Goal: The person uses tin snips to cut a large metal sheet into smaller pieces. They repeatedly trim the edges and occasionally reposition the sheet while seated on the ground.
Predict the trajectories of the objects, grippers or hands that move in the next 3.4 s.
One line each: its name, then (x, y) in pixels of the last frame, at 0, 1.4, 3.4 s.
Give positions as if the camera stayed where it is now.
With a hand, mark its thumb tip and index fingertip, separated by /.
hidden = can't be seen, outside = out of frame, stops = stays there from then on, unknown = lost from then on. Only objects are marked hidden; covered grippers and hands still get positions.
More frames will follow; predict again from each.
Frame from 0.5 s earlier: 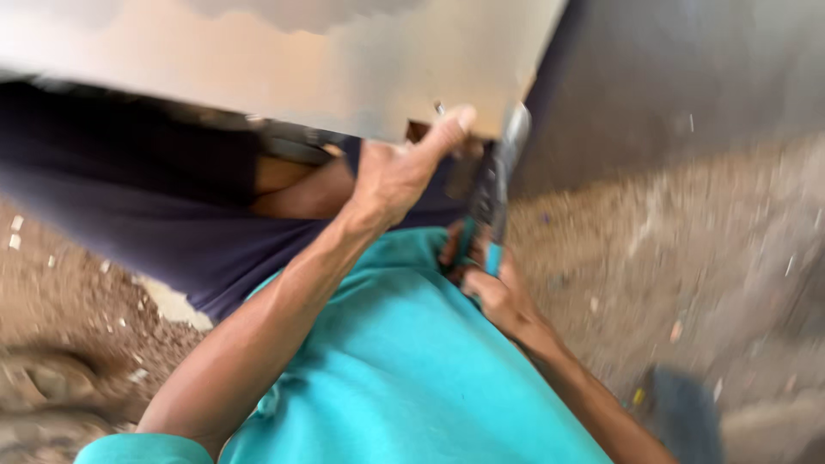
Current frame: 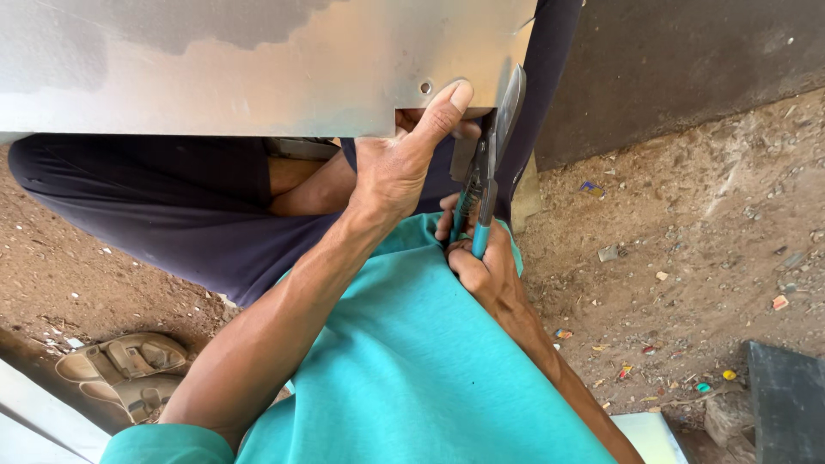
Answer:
tin snips with teal handles: (491, 157) (377, 176) (464, 333)
large shiny notched metal sheet: (271, 62) (190, 132) outside
left hand: (458, 101)/(458, 91) (241, 205)/(243, 180) outside
right hand: (464, 257)/(446, 213) (456, 209)/(451, 203) unknown

